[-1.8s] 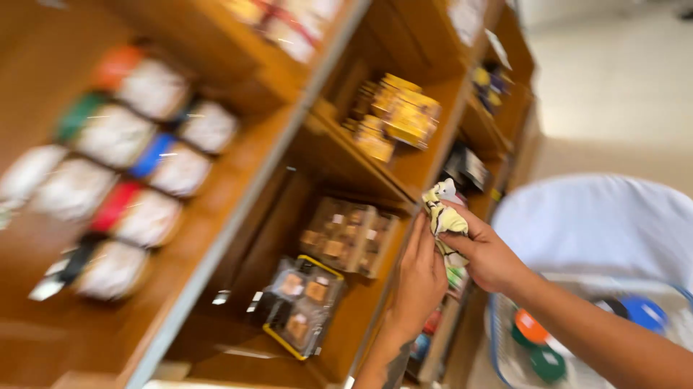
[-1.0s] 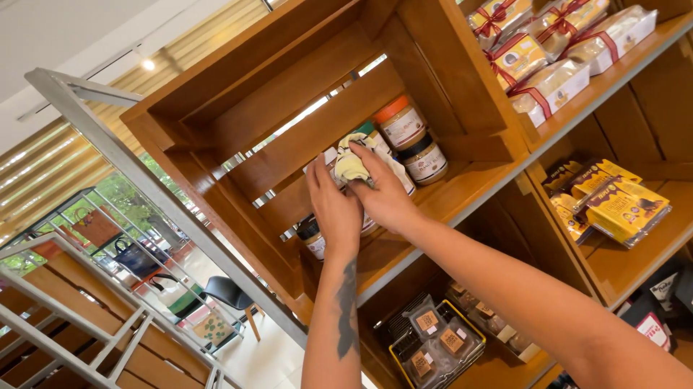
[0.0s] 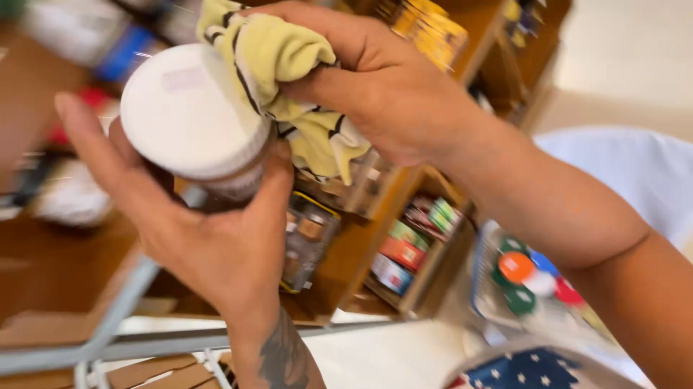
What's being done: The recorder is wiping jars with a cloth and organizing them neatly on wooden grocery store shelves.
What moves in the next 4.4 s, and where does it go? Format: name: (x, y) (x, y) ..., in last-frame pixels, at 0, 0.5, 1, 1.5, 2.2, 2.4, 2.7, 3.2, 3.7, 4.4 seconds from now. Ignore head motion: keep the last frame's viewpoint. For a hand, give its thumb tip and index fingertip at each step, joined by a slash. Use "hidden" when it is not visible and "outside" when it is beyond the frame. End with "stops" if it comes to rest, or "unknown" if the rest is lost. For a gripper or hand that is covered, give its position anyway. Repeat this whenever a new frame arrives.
yellow patterned cloth: (284, 86) (505, 195) (524, 216) (526, 226) (518, 208) (495, 191) (411, 154) (207, 88) outside outside
jar with white lid: (200, 121) (484, 210) (511, 227) (515, 235) hidden hidden hidden hidden hidden hidden
jar with green lid: (60, 16) (60, 16) (60, 16) (60, 16) (60, 16) (60, 16) (60, 16) (60, 16) outside outside
left hand: (281, 149)/(87, 114) (503, 230)/(471, 186) (519, 243)/(506, 210) (518, 246)/(513, 218) (518, 220)/(509, 197) (492, 207)/(479, 181) (412, 176)/(394, 143) (207, 123)/(154, 63) (122, 30)/outside (151, 25)/outside
right hand: (290, 97)/(247, 25) (511, 198)/(495, 183) (528, 219)/(519, 212) (533, 227)/(524, 221) (524, 211)/(516, 194) (500, 199)/(489, 178) (414, 170)/(399, 136) (223, 105)/(174, 41) (124, 11)/outside outside

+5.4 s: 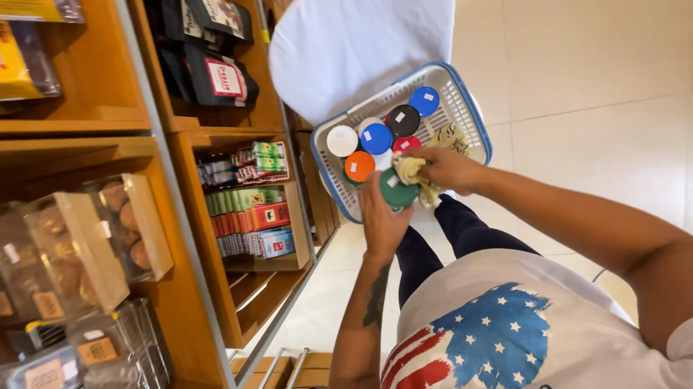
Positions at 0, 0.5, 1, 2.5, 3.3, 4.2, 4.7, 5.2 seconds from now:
yellow patterned cloth: (414, 175) (422, 174) (419, 181) hidden hidden (376, 140) (453, 151) (449, 152)
jar with green lid: (397, 189) (413, 187) (402, 172) hidden hidden (401, 181) stops
jar with orange lid: hidden hidden hidden hidden hidden (307, 187) (437, 159) (438, 169)
left hand: (410, 205)/(380, 172) (423, 198)/(401, 171) (416, 196)/(404, 169) unknown
right hand: (417, 173)/(398, 162) (425, 178)/(415, 164) (421, 182)/(412, 173) unknown

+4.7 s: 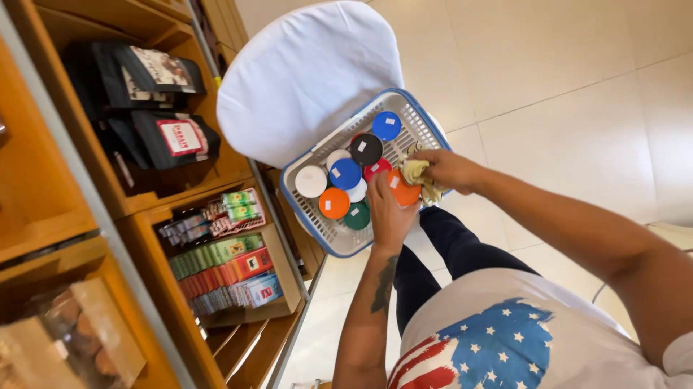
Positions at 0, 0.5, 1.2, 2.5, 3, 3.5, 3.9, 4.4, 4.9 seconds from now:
yellow patterned cloth: (418, 176) (416, 170) (429, 166) stops
jar with orange lid: (403, 188) (410, 188) (419, 194) stops
left hand: (419, 199)/(388, 170) (415, 197)/(398, 170) (396, 194)/(369, 164) unknown
right hand: (421, 171)/(406, 164) (419, 178)/(409, 165) (383, 181)/(373, 167) unknown

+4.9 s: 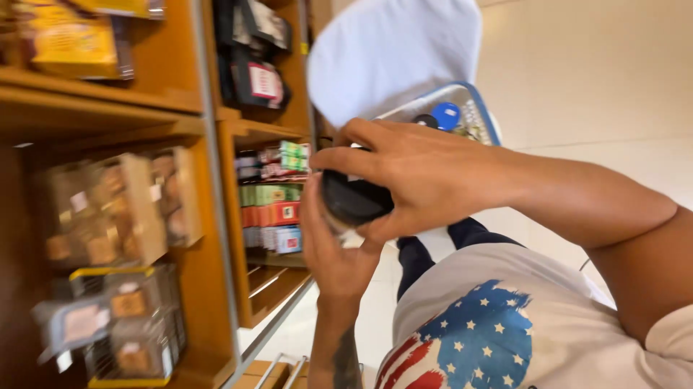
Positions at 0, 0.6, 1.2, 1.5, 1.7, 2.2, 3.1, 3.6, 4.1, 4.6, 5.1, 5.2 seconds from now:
jar with black lid: (353, 197) (428, 181) (417, 178) (428, 175) (438, 172) stops
left hand: (382, 218)/(316, 182) (429, 216)/(409, 188) (422, 203)/(407, 169) (390, 200)/(373, 162) (264, 233)/(227, 189) unknown
right hand: (376, 231)/(321, 161) (435, 192)/(424, 160) (417, 190)/(404, 156) (374, 184)/(349, 158) (249, 207)/(163, 182) unknown

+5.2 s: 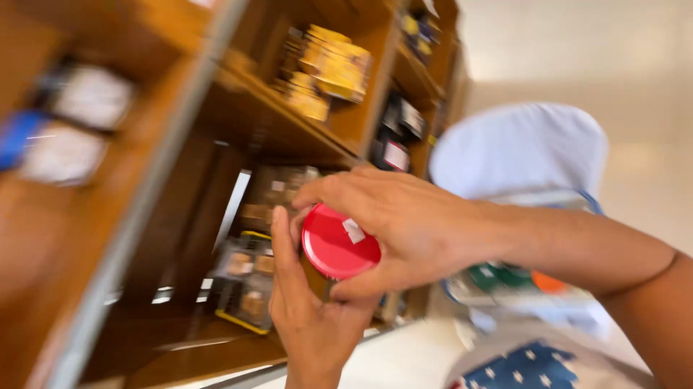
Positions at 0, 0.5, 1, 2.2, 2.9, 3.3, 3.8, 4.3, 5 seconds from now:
jar with red lid: (341, 242) (499, 228) (496, 272) (502, 269) stops
left hand: (379, 267)/(278, 215) (509, 251)/(476, 206) (506, 293)/(486, 257) (456, 236)/(444, 205) (307, 231)/(273, 193) (211, 229)/(155, 186) (110, 202)/(43, 173) (7, 171)/outside (11, 206)/outside
right hand: (345, 289)/(304, 200) (505, 254)/(491, 208) (507, 285)/(494, 265) (450, 233)/(442, 225) (307, 237)/(282, 228) (194, 243)/(176, 233) (78, 191)/(41, 183) (56, 137)/outside (44, 183)/outside

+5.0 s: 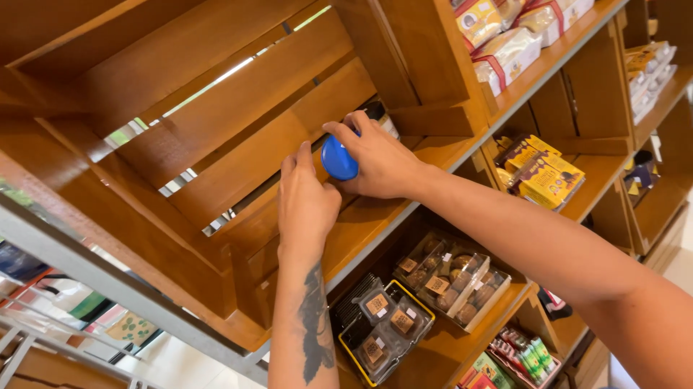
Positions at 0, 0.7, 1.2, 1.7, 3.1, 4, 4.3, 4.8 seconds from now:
jar with blue lid: (342, 158) (598, 301) outside outside outside hidden hidden hidden
left hand: (326, 188)/(307, 146) (596, 357)/(559, 256) outside outside outside (595, 362)/(601, 310) (520, 302)/(532, 256) (401, 204)/(397, 157)
right hand: (340, 182)/(329, 130) (595, 351)/(584, 249) outside outside outside (602, 348)/(593, 294) (527, 291)/(511, 238) (391, 166)/(382, 126)

